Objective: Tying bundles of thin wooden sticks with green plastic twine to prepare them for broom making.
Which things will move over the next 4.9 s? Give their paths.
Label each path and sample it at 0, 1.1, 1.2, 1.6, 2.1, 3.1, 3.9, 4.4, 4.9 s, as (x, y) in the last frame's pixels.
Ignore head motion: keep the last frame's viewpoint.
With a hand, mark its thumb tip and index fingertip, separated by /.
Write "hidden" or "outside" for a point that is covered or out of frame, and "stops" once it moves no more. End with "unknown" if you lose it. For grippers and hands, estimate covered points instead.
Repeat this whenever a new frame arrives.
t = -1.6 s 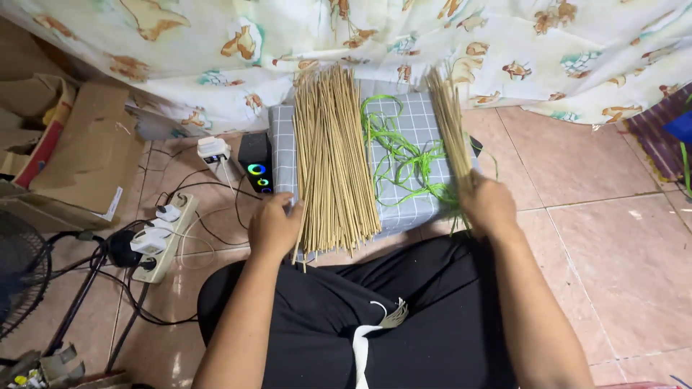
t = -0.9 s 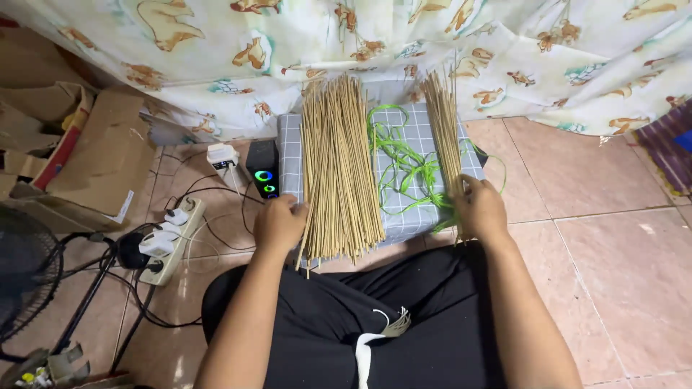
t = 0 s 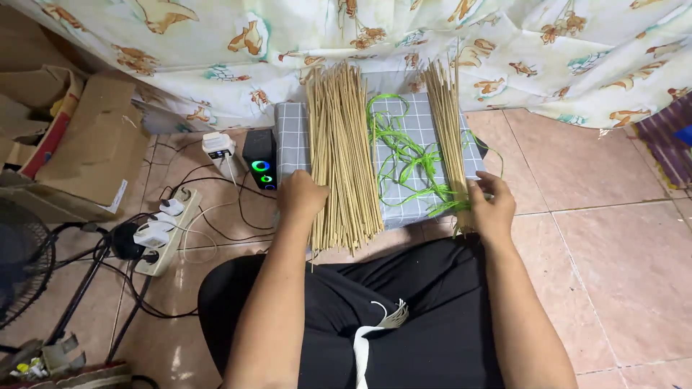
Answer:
large bunch of thin wooden sticks: hidden hidden hidden (317, 153) (317, 154) (334, 162) (347, 94) (281, 104) (284, 106)
left hand: (326, 189)/(308, 186) (323, 182)/(314, 180) (321, 181)/(313, 181) (324, 184)/(310, 180) (339, 174)/(317, 179) (359, 190)/(354, 194) (359, 172)/(370, 164) (310, 160)/(314, 154) (317, 154)/(308, 158)
right hand: (469, 184)/(478, 176) (463, 188)/(470, 179) (464, 187)/(470, 178) (464, 188)/(471, 179) (463, 189)/(469, 180) (462, 183)/(475, 167) (414, 175)/(430, 123) (378, 224)/(387, 206) (382, 225)/(386, 205)

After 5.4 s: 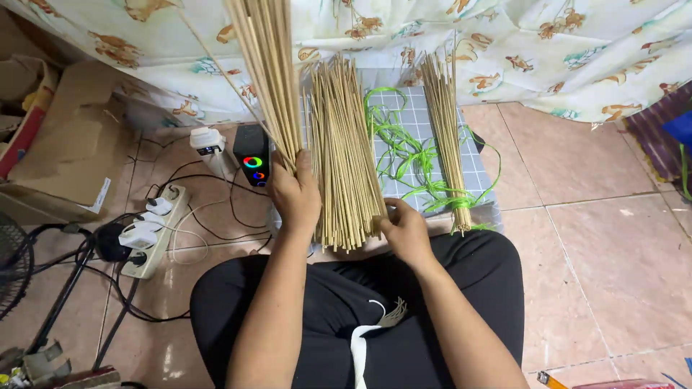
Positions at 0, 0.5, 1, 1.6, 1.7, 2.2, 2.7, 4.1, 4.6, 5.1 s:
large bunch of thin wooden sticks: (278, 103) (287, 107) (192, 114) (223, 127) (229, 130) (254, 135) (268, 153) (266, 136) (282, 142) (288, 129)
small handful of thin wooden sticks: hidden (371, 165) (391, 156) (393, 154) (380, 147) (363, 143) (362, 142) hidden hidden hidden
left hand: (302, 148)/(300, 159) (313, 152)/(300, 152) (262, 150)/(266, 159) (278, 150)/(268, 154) (284, 153)/(270, 157) (310, 177)/(293, 176) (306, 180)/(295, 179) (331, 168)/(328, 167) (354, 173)/(349, 172) (348, 165)/(352, 178)
right hand: (383, 223)/(382, 205) (378, 212)/(384, 195) (415, 212)/(414, 203) (457, 229)/(457, 224) (438, 228)/(435, 220) (407, 221)/(394, 221) (407, 223)/(397, 220) (380, 235)/(372, 240) (383, 236)/(379, 237) (356, 265)/(366, 203)

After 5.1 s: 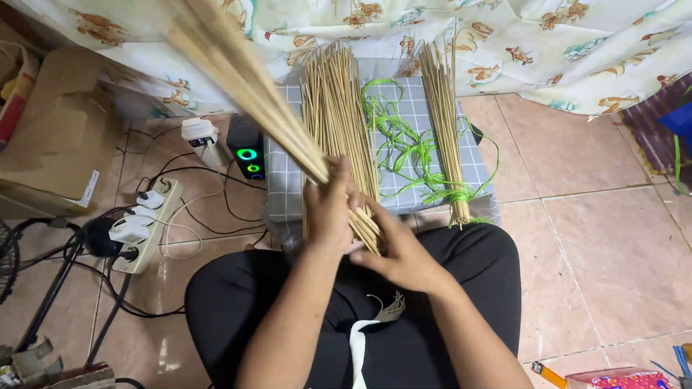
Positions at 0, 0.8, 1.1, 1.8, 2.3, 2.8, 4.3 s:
large bunch of thin wooden sticks: (279, 121) (280, 123) (287, 123) (296, 123) (259, 100) (273, 104) (265, 130)
left hand: (341, 158)/(345, 172) (346, 156)/(347, 145) (364, 170)/(365, 163) (346, 166)/(348, 162) (293, 138)/(291, 146) (306, 150)/(308, 145) (326, 174)/(346, 161)
right hand: (351, 260)/(360, 196) (372, 237)/(364, 204) (391, 214)/(374, 202) (322, 259)/(338, 221) (373, 216)/(382, 202) (383, 215)/(384, 205) (368, 216)/(355, 222)

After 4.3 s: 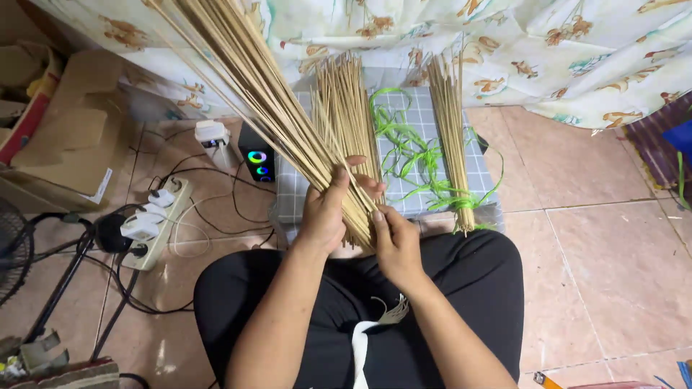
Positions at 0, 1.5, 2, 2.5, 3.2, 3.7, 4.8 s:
large bunch of thin wooden sticks: (283, 124) (260, 109) (294, 122) (259, 101) (240, 113) (283, 119) (266, 108)
left hand: (341, 169)/(360, 159) (311, 150)/(319, 151) (346, 166)/(359, 168) (308, 148)/(310, 138) (310, 147)/(317, 140) (345, 160)/(349, 149) (329, 157)/(341, 165)
right hand: (379, 213)/(366, 219) (417, 238)/(414, 216) (372, 228)/(366, 218) (387, 222)/(388, 208) (443, 233)/(442, 223) (385, 216)/(382, 206) (496, 229)/(495, 218)

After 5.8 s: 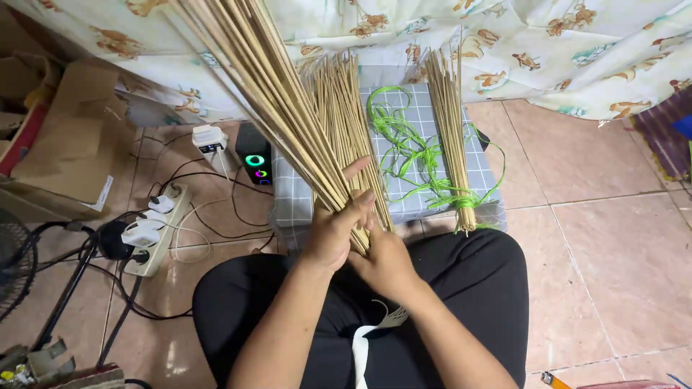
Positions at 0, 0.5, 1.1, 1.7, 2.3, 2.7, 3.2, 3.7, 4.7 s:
large bunch of thin wooden sticks: (292, 124) (308, 127) (309, 131) (260, 126) (325, 125) (333, 126) (331, 125) (349, 132) (323, 135)
strand of green plastic twine: hidden hidden hidden (399, 138) (416, 149) (442, 97) (422, 184) (404, 261) (395, 237)
left hand: (373, 191)/(372, 164) (376, 198)/(386, 164) (379, 181)/(380, 163) (336, 169)/(340, 160) (367, 182)/(372, 173) (372, 186)/(375, 177) (362, 173)/(378, 185) (378, 201)/(378, 211) (362, 197)/(366, 205)
right hand: (350, 256)/(361, 233) (342, 267)/(357, 269) (354, 250)/(356, 237) (406, 149)/(398, 148) (413, 132)/(402, 103) (469, 50)/(455, 30) (482, 96)/(477, 87) (414, 215)/(410, 214) (379, 258)/(375, 255)

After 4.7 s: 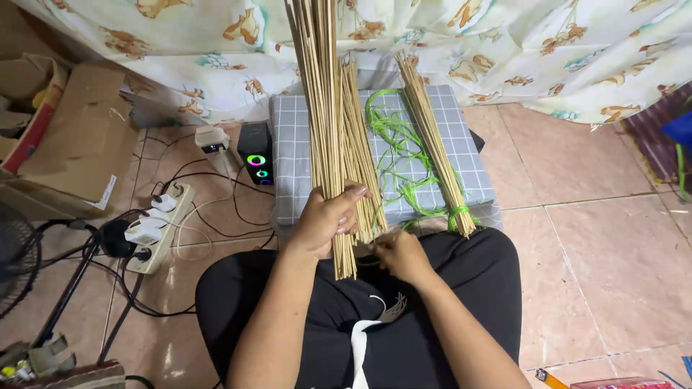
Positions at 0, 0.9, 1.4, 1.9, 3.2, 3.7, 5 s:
large bunch of thin wooden sticks: (328, 130) (379, 139) (405, 139) (385, 135) (239, 184) (217, 239) (184, 191)
strand of green plastic twine: (395, 231) (396, 227) (387, 262) (366, 228) (412, 207) (427, 204) (403, 212)
left hand: (364, 190)/(368, 198) (387, 216)/(386, 221) (383, 228)/(379, 232) (368, 211)/(368, 220) (375, 245)/(378, 228) (403, 259)/(370, 234) (353, 213)/(356, 219)
right hand: (380, 251)/(376, 248) (505, 132)/(495, 130) (394, 227)/(379, 210) (383, 231)/(372, 193) (395, 257)/(401, 246) (514, 229)/(404, 211) (427, 218)/(421, 221)

